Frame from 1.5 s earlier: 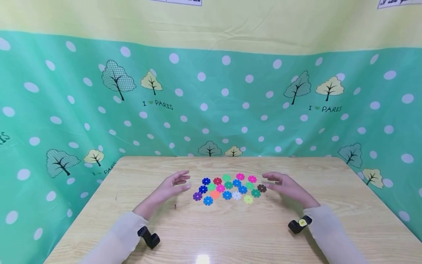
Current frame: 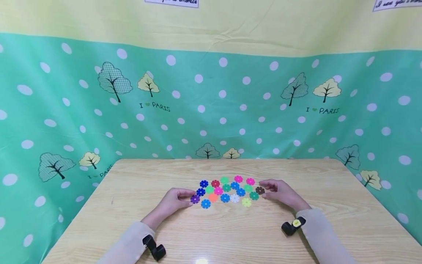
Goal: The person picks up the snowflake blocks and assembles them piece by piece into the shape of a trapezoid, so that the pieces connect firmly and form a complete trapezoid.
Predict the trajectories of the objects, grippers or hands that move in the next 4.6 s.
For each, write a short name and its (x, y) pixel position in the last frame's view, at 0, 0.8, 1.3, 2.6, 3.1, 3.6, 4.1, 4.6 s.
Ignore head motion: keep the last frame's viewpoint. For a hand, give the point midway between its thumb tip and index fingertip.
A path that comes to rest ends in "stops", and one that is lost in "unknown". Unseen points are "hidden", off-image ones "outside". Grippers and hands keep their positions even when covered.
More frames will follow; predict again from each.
purple snowflake block: (195, 199) (196, 200) (195, 202) (193, 202) (194, 200) (198, 192) (205, 184) (213, 180)
brown snowflake block: (260, 190) (260, 191) (261, 190) (261, 188) (259, 185) (250, 179) (242, 176) (233, 176)
left hand: (191, 200) (192, 201) (192, 203) (193, 204) (193, 203) (196, 194) (204, 187) (211, 181)
right hand: (260, 191) (259, 192) (260, 192) (262, 189) (261, 186) (251, 180) (243, 177) (234, 176)

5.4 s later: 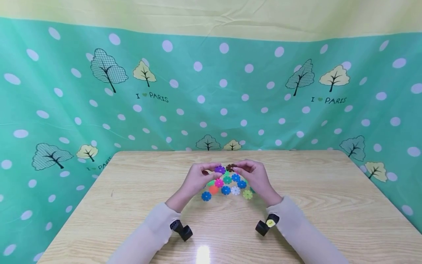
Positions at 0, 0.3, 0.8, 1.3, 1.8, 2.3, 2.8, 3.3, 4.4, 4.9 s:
right hand: (232, 168) (230, 169) (229, 173) (229, 176) (229, 178) (229, 178) (229, 174) (228, 173) (225, 175) (224, 177)

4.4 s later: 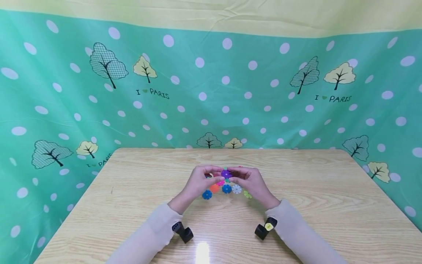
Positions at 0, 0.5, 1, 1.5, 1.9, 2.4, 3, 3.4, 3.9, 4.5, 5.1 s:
dark blue snowflake block: hidden hidden (202, 182) (202, 182) (202, 183) (200, 182) (202, 177) (211, 174) (216, 173) (219, 174) (220, 174)
left hand: (222, 176) (219, 176) (198, 181) (198, 183) (198, 183) (197, 184) (197, 177) (207, 175) (212, 175) (215, 176) (215, 176)

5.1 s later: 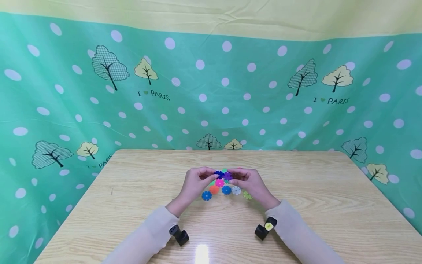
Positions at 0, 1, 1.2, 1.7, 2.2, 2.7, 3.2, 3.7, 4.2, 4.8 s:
left hand: (215, 176) (217, 178) (217, 177) (217, 177) (216, 177) (218, 180) (218, 180) (217, 180) (206, 193) (204, 196)

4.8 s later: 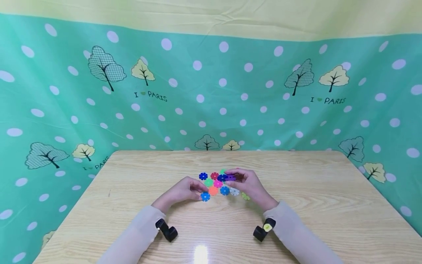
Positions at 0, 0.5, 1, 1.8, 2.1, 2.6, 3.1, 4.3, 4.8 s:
light blue snowflake block: (205, 197) (205, 196) (203, 195) (204, 195) (205, 187) (210, 178) stops
left hand: (202, 197) (203, 198) (203, 198) (203, 198) (205, 191) (209, 181) stops

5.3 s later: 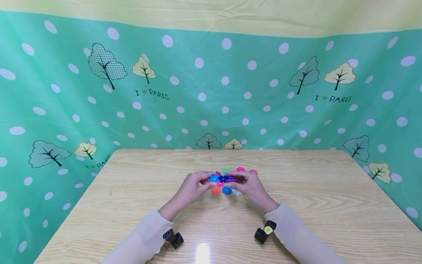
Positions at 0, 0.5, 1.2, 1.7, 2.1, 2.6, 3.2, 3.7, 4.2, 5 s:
light blue snowflake block: (214, 179) (214, 179) (215, 178) (216, 179) (216, 179) (216, 179) (216, 178) (216, 178) (219, 182) (223, 180)
left hand: (214, 180) (214, 180) (214, 180) (215, 181) (215, 180) (216, 179) (217, 179) (217, 179) (218, 184) (201, 173)

